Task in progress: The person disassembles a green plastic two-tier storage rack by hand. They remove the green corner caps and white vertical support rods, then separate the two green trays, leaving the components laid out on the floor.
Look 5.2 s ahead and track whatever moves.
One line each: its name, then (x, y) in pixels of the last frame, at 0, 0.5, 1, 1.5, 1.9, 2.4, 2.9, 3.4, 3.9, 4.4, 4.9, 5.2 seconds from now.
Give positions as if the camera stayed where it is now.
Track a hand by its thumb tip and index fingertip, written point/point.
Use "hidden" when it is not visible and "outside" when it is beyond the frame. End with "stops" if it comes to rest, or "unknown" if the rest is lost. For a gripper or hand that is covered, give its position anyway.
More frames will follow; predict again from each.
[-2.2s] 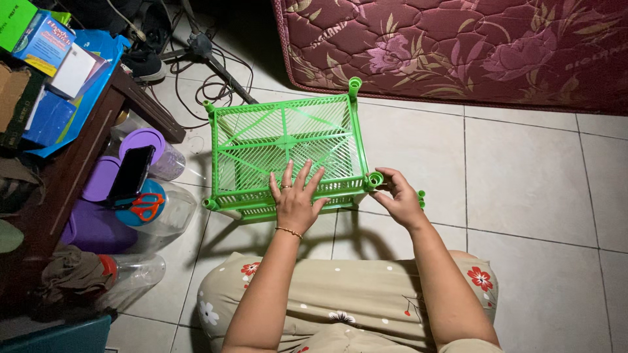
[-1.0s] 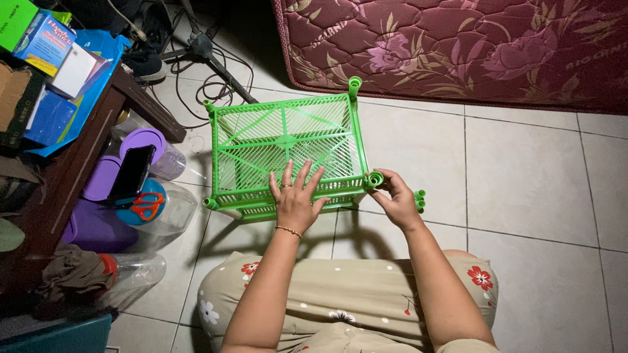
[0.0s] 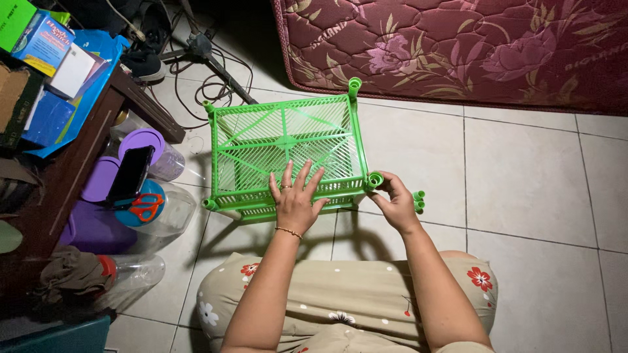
green plastic two-tier rack: (287, 154) (287, 155) (289, 156) (289, 156) (289, 156) (288, 155) (290, 155) (291, 155) (289, 154) (300, 154) stops
green corner cap: (374, 179) (374, 181) (376, 187) (375, 186) (376, 185) (409, 164) (433, 201) stops
green corner cap: (354, 85) (354, 85) (354, 85) (354, 85) (354, 85) (354, 85) (354, 85) (354, 85) (354, 85) (389, 104) (405, 149) (404, 146)
right hand: (370, 192)/(375, 175) (373, 190)/(376, 178) (368, 196)/(378, 185) (374, 198)/(376, 182) (372, 195)/(380, 184) (407, 177)/(414, 167) (437, 201)/(439, 195) (431, 207)/(432, 196) (404, 175)/(394, 165) (383, 207)/(370, 202) (365, 223)/(355, 216) (397, 171)/(405, 148)

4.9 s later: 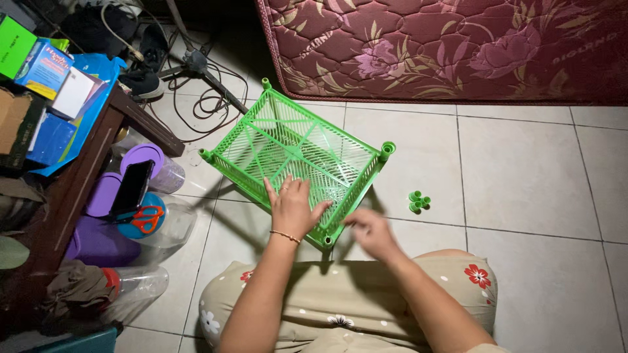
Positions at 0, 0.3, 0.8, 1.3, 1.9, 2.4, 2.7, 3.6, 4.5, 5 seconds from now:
green plastic two-tier rack: (296, 162) (296, 162) (314, 155) (304, 157) (303, 154) (303, 156) (302, 154) stops
green corner cap: (388, 149) (387, 146) (395, 186) (360, 218) (360, 215) (360, 216) (359, 216) (358, 206) stops
left hand: (329, 204)/(307, 184) (335, 208)/(306, 180) (315, 212)/(306, 174) (285, 201)/(297, 177) (332, 201)/(322, 179) (332, 202)/(322, 179) unknown
right hand: (362, 225)/(351, 218) (391, 171)/(398, 148) (382, 205)/(392, 188) (362, 237)/(364, 217) (364, 225)/(361, 203) (363, 225)/(363, 208) (361, 224)/(364, 209) (364, 216)/(363, 199) stops

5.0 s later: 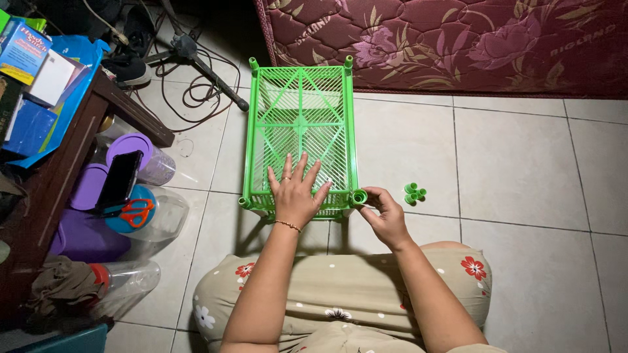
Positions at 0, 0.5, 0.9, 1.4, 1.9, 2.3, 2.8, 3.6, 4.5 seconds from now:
green corner cap: (359, 197) (359, 196) (358, 197) (360, 195) (407, 171) (433, 178) (424, 183) stops
left hand: (331, 184)/(319, 162) (330, 184)/(319, 162) (330, 184)/(319, 162) (330, 184)/(319, 162) (330, 184)/(319, 162) (329, 185)/(319, 162) (329, 185)/(319, 163) (330, 185)/(318, 161) (340, 227)/(331, 214)
right hand: (360, 207)/(363, 190) (358, 206)/(366, 192) (359, 208)/(362, 189) (360, 206)/(364, 191) (403, 181)/(413, 171) (435, 181)/(439, 174) (424, 188)/(423, 180) (342, 214)/(344, 206) (351, 215)/(347, 203)

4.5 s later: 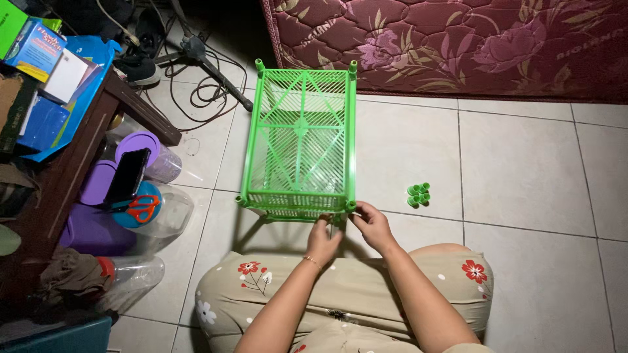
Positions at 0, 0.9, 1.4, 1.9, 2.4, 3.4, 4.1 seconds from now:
green plastic two-tier rack: (299, 142) (298, 142) (299, 141) (296, 141) (292, 141) (309, 136) (327, 140)
left hand: (342, 229)/(332, 216) (348, 217)/(347, 211) (348, 216)/(346, 215) (352, 215)/(349, 211) (353, 209)/(357, 199) (360, 206)/(361, 190) (297, 218)/(283, 206)
right hand: (353, 217)/(349, 204) (350, 196)/(348, 202) (352, 191)/(349, 199) (357, 204)/(353, 196) (345, 205)/(348, 193) (365, 181)/(367, 172) (400, 195)/(398, 183)

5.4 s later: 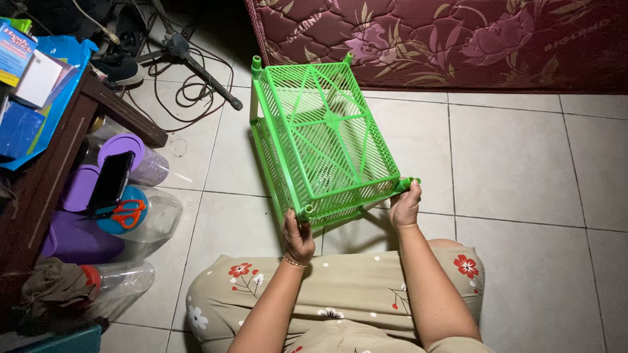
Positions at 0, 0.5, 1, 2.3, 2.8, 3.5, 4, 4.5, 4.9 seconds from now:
green plastic two-tier rack: (326, 142) (310, 145) (306, 146) (310, 148) (323, 159) (324, 158) (327, 158) (338, 157) (334, 159)
left hand: (306, 219)/(300, 206) (310, 243)/(319, 215) (328, 234)/(336, 225) (236, 172)/(225, 155) (237, 179)/(239, 176) (243, 187)/(247, 182) (254, 196)/(255, 192) (275, 211)/(270, 207) (246, 204)/(244, 202)
right hand: (417, 180)/(400, 178) (411, 157)/(394, 158) (409, 143)/(393, 147) (360, 216)/(367, 210) (411, 162)/(409, 162) (411, 143)/(410, 143) (341, 183)/(362, 164) (297, 191)/(293, 196) (299, 194)/(298, 190)

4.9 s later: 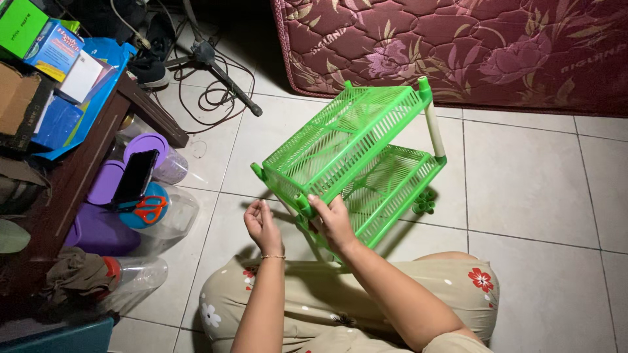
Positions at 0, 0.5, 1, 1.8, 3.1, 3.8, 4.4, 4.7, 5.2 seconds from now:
green plastic two-tier rack: (353, 167) (334, 168) (336, 160) (335, 144) (328, 162) (345, 150) stops
left hand: (262, 206)/(259, 204) (249, 198)/(255, 192) (268, 193)/(272, 189) (302, 213)/(313, 210) (264, 210)/(239, 198) (299, 226)/(295, 218) (301, 229)/(299, 219) (301, 227)/(299, 217) (305, 223)/(299, 214)
right hand: (317, 198)/(316, 195) (353, 198)/(345, 198) (403, 186)/(388, 182) (436, 163)/(417, 168) (411, 192)/(405, 181) (309, 220)/(312, 217) (312, 208)/(306, 214) (311, 208)/(306, 214) (306, 212)/(304, 215)

